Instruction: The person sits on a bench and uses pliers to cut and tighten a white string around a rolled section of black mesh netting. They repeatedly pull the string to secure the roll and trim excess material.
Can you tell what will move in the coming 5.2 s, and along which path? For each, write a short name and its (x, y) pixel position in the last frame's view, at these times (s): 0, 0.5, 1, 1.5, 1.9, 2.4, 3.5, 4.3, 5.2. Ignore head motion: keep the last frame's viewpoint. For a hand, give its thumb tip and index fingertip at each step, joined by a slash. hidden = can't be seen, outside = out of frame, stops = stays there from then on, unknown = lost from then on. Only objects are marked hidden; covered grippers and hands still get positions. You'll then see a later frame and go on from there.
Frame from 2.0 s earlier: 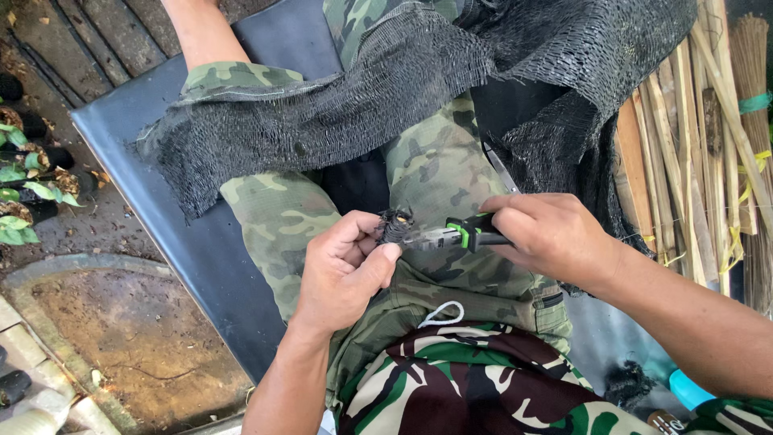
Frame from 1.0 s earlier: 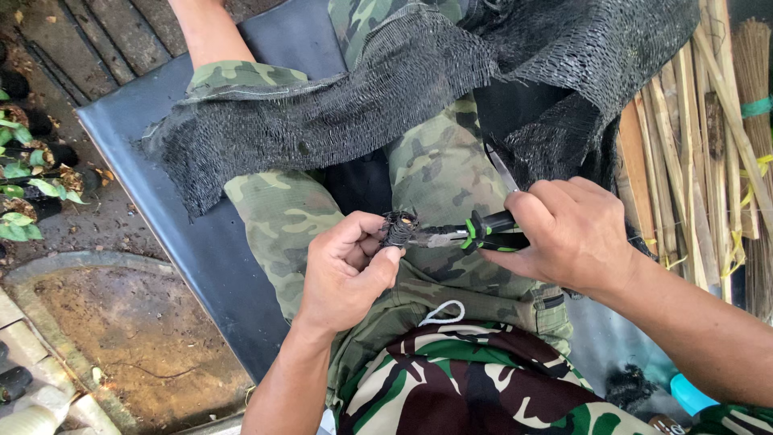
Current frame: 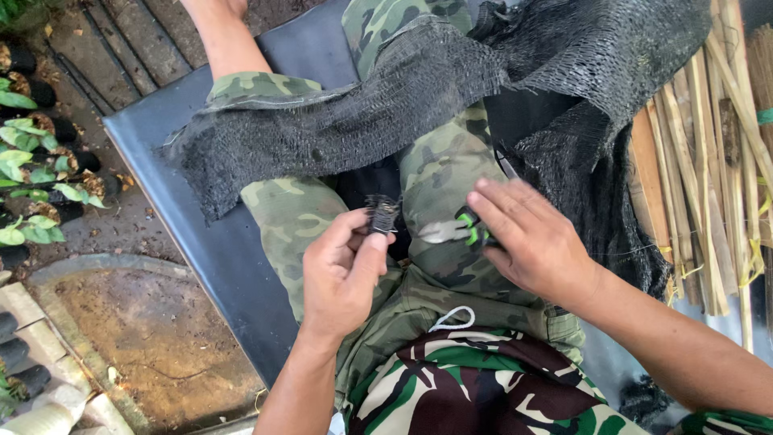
green and black pliers: (470, 228) (467, 228) (472, 231) (450, 251) (441, 230) (433, 219) (440, 211) (424, 198) (434, 200)
stick wrapped in black mesh: (380, 224) (378, 238) (378, 228) (376, 214) (378, 216) (373, 246) (372, 253) (406, 183) (383, 208)
left hand: (383, 239)/(387, 218) (393, 249)/(387, 232) (386, 236)/(380, 209) (376, 229)/(382, 184) (386, 231)/(388, 178) (393, 226)/(397, 175) (397, 227)/(396, 171) (371, 229)/(370, 201) (373, 251)/(385, 230)
right hand: (488, 253)/(474, 197) (484, 246)/(468, 209) (482, 250)/(466, 224) (439, 286)/(446, 240) (440, 261)/(446, 222) (432, 243)/(444, 199) (440, 235)/(446, 188) (388, 226)/(393, 206) (405, 232)/(407, 199)

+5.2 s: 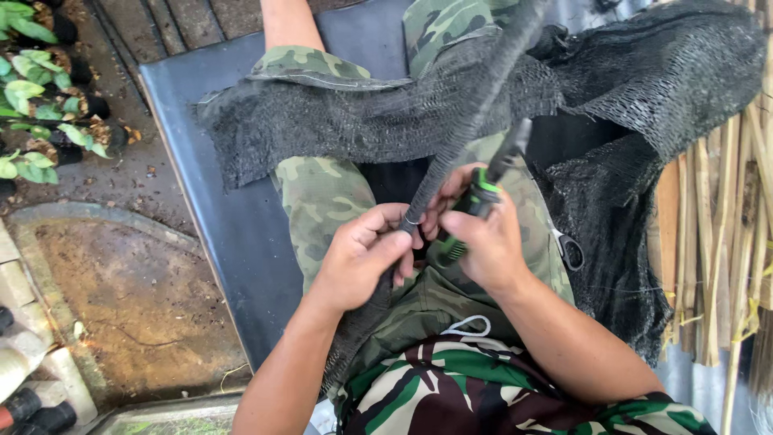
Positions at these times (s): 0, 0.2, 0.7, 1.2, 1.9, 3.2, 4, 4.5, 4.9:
green and black pliers: (481, 193) (471, 207) (449, 227) (445, 236) (450, 223) (509, 199) (542, 216) stops
stick wrapped in black mesh: (425, 193) (413, 180) (403, 167) (412, 168) (415, 166) (379, 175) (236, 117) (200, 154) (202, 187)
left hand: (407, 236)/(420, 217) (385, 219)/(412, 210) (386, 213)/(395, 201) (383, 216)/(408, 193) (392, 215)/(408, 181) (375, 201)/(388, 201) (136, 52)/(172, 33) (86, 117)/(116, 96) (132, 177)/(150, 162)
right hand: (447, 220)/(452, 189) (457, 239)/(440, 201) (431, 259)/(419, 217) (434, 257)/(441, 211) (446, 248)/(469, 201) (496, 216)/(518, 197) (409, 274)/(413, 230) (435, 226)/(430, 208) (442, 228)/(436, 203)

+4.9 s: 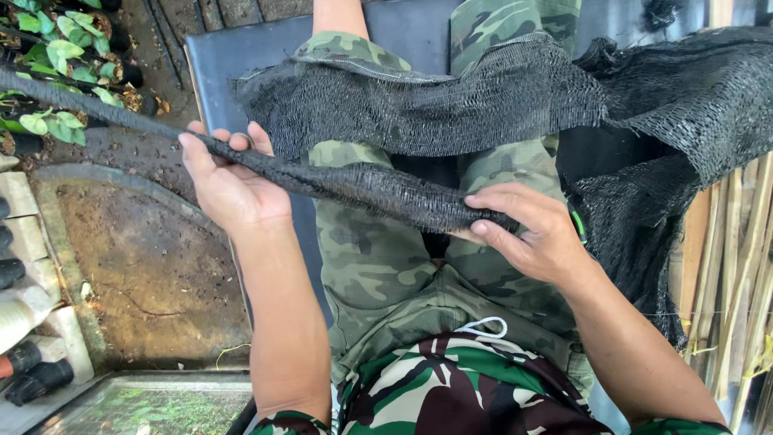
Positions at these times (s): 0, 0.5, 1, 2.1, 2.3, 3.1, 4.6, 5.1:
stick wrapped in black mesh: (248, 158) (275, 196) (365, 223) (365, 228) (367, 228) (383, 227) (261, 163) (290, 129)
left hand: (180, 142)/(198, 130) (206, 191)/(223, 180) (324, 266)/(304, 260) (431, 226)/(431, 217) (430, 228)/(435, 218) (470, 215)/(468, 203) (404, 198)/(393, 176) (405, 192)/(401, 187)
right hand: (476, 227)/(473, 202) (471, 229)/(479, 197) (489, 213)/(485, 196) (525, 205)/(515, 197) (536, 216)/(522, 205) (546, 205)/(538, 196) (464, 230)/(469, 212) (459, 225)/(466, 207)

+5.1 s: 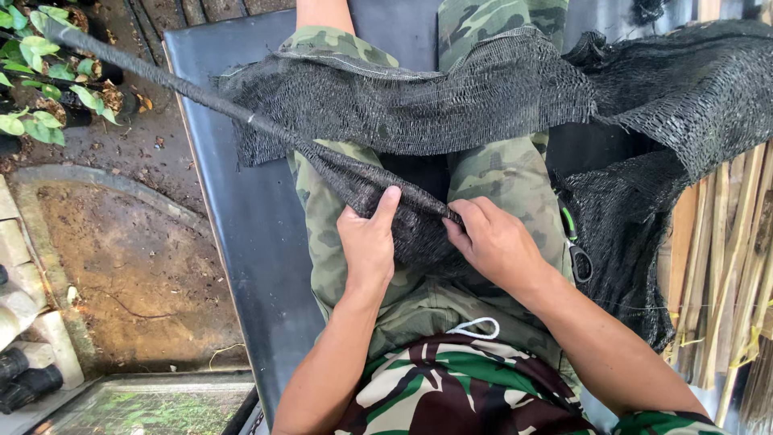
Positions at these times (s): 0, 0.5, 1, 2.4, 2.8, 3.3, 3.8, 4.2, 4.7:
stick wrapped in black mesh: (272, 129) (265, 117) (262, 118) (262, 105) (269, 94) (283, 82) (283, 72) (278, 77) (283, 69)
left hand: (392, 191)/(388, 186) (390, 192)/(386, 181) (383, 184)/(380, 177) (386, 175)/(384, 170) (381, 170)/(379, 161) (380, 162)/(377, 151) (379, 158)/(384, 151) (361, 151)/(360, 132) (376, 160)/(379, 138)
right hand: (447, 224)/(453, 205) (445, 229)/(447, 198) (459, 225)/(445, 215) (445, 215)/(444, 183) (438, 217)/(440, 185) (434, 217)/(435, 188) (425, 210)/(432, 180) (440, 217)/(442, 185) (434, 217)/(429, 191)

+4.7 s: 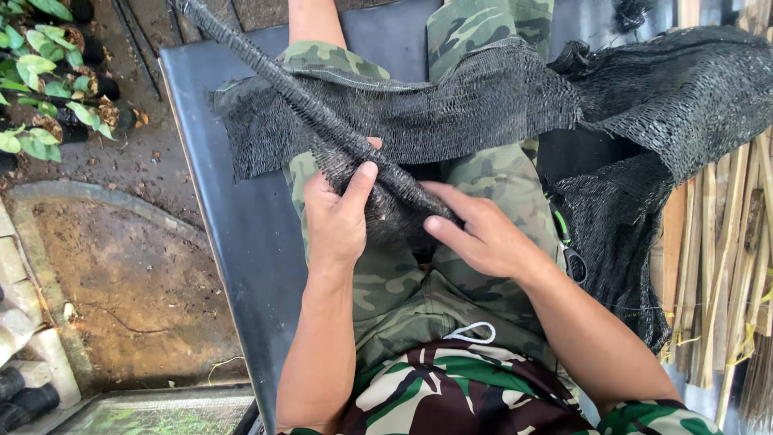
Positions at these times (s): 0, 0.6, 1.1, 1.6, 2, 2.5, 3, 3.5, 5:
stick wrapped in black mesh: (278, 77) (287, 73) (244, 95) (209, 89) (211, 109) (226, 110) (432, 129) (531, 146) (518, 137)
left hand: (370, 164)/(373, 143) (366, 156)/(371, 135) (327, 146)/(335, 130) (344, 147)/(349, 134) (348, 152)/(356, 140) (380, 169)/(381, 147) (434, 234)/(432, 251) (456, 263)/(439, 263) (454, 272)/(451, 294)
right hand: (428, 219)/(423, 194) (408, 218)/(413, 203) (416, 258)/(414, 258) (384, 235)/(405, 204) (462, 173)/(463, 173) (484, 164)/(488, 159) (517, 112)/(440, 113) (643, 33)/(567, 86) (548, 118)/(495, 184)

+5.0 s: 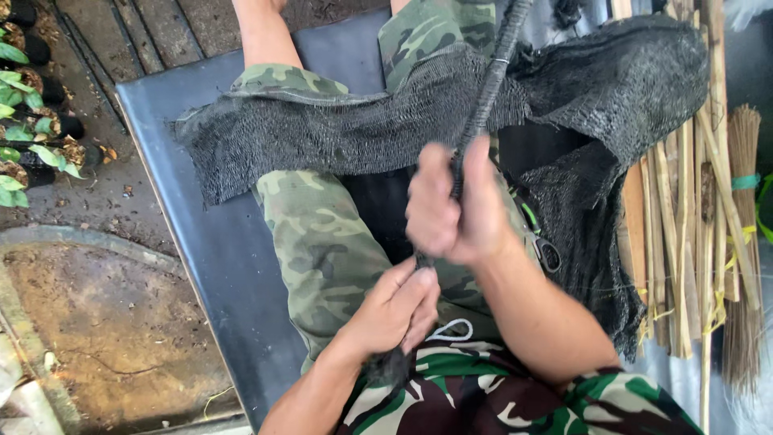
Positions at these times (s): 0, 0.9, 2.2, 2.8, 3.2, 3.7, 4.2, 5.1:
stick wrapped in black mesh: (469, 139) (490, 135) (483, 133) (487, 125) (475, 120) (489, 119) (527, 136) (526, 133)
left hand: (428, 274)/(428, 296) (432, 293)/(428, 317) (413, 273)/(427, 312) (418, 270)/(430, 304) (405, 264)/(416, 293) (416, 259)/(431, 290) (421, 257)/(410, 246) (387, 266)/(377, 232)
right hand: (488, 119)/(449, 186) (509, 149)/(456, 203) (474, 144)/(468, 209) (478, 142)/(469, 204) (446, 147)/(446, 207) (461, 150)/(458, 211) (484, 140)/(464, 196) (491, 142)/(470, 199)

